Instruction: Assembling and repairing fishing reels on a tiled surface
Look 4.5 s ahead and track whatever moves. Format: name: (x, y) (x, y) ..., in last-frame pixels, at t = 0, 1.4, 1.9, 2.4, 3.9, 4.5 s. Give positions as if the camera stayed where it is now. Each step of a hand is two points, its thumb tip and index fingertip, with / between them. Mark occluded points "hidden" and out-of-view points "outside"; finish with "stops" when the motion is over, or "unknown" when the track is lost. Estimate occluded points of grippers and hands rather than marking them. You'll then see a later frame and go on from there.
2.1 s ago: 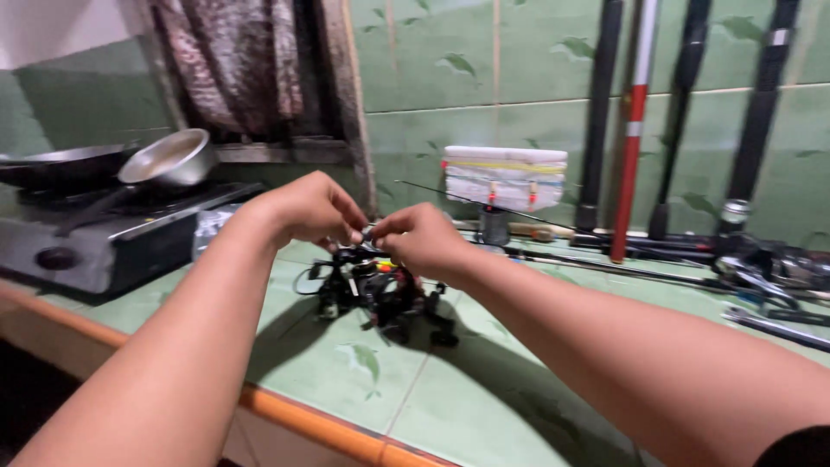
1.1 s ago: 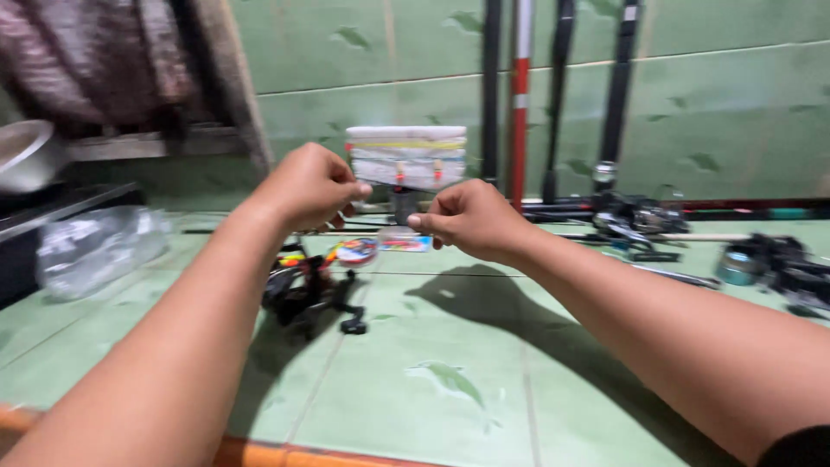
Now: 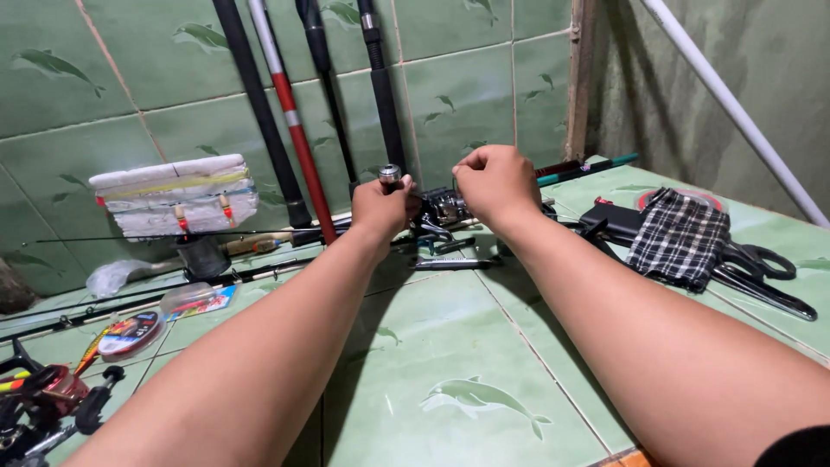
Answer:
silver and black spinning reel with round knob: (434, 209) (318, 221) (296, 249) (251, 274) (261, 258) (258, 260)
left hand: (409, 180)/(414, 187) (327, 179)/(298, 158) (326, 221)/(325, 222) (292, 228)/(312, 235) (277, 229)/(304, 254) (265, 234)/(285, 252)
right hand: (468, 177)/(456, 175) (383, 189)/(371, 217) (384, 186)/(357, 258) (342, 247)/(344, 235) (398, 246)/(381, 267) (400, 222)/(382, 241)

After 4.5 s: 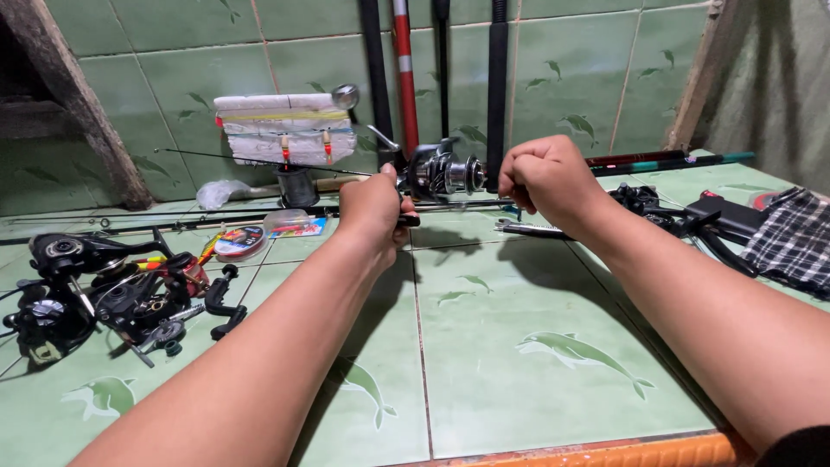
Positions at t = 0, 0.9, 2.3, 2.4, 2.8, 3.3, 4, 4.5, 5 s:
left hand: (383, 166)/(395, 187) (390, 154)/(402, 180) (437, 157)/(433, 186) (440, 155)/(431, 183) (439, 153)/(419, 186) (437, 151)/(421, 185) (428, 148)/(413, 178) (427, 152)/(412, 180) (436, 155)/(414, 183)
right hand: (518, 174)/(495, 190) (481, 170)/(480, 177) (495, 179)/(486, 156) (496, 174)/(489, 153) (480, 183)/(478, 166) (484, 170)/(479, 166) (475, 167)/(474, 172) (482, 179)/(476, 172) (485, 185)/(479, 176)

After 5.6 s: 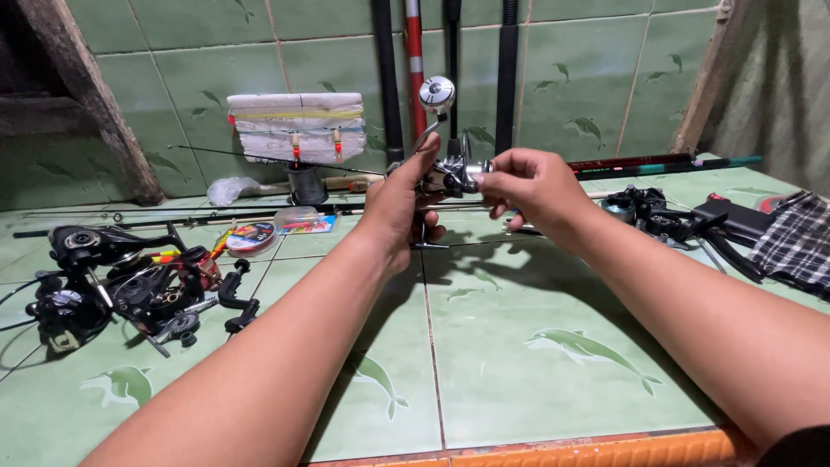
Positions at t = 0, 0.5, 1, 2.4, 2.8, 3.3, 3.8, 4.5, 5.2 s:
right hand: (476, 179)/(485, 180) (489, 144)/(477, 188) (484, 162)/(489, 197) (499, 141)/(492, 198) (482, 166)/(478, 182) (476, 200)/(480, 142) (496, 150)/(483, 204) (477, 192)/(476, 163) (484, 162)/(487, 175)

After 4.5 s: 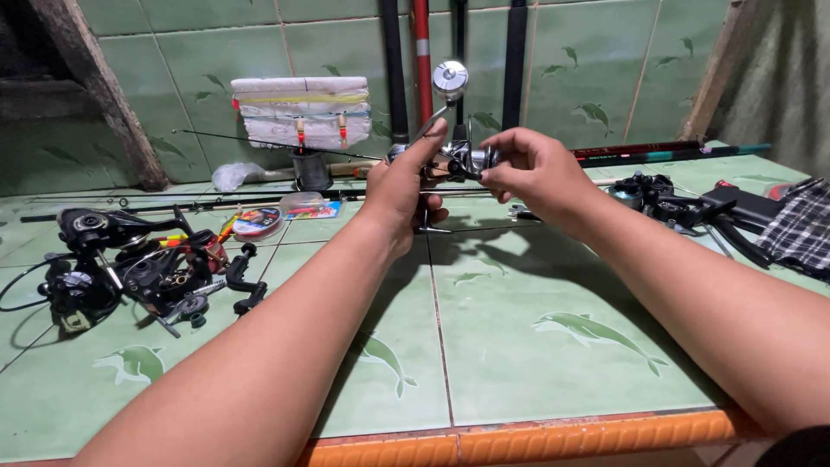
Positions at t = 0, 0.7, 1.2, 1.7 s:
right hand: (483, 178)/(482, 148) (490, 147)/(494, 160) (488, 173)/(488, 148) (491, 164)/(493, 160)

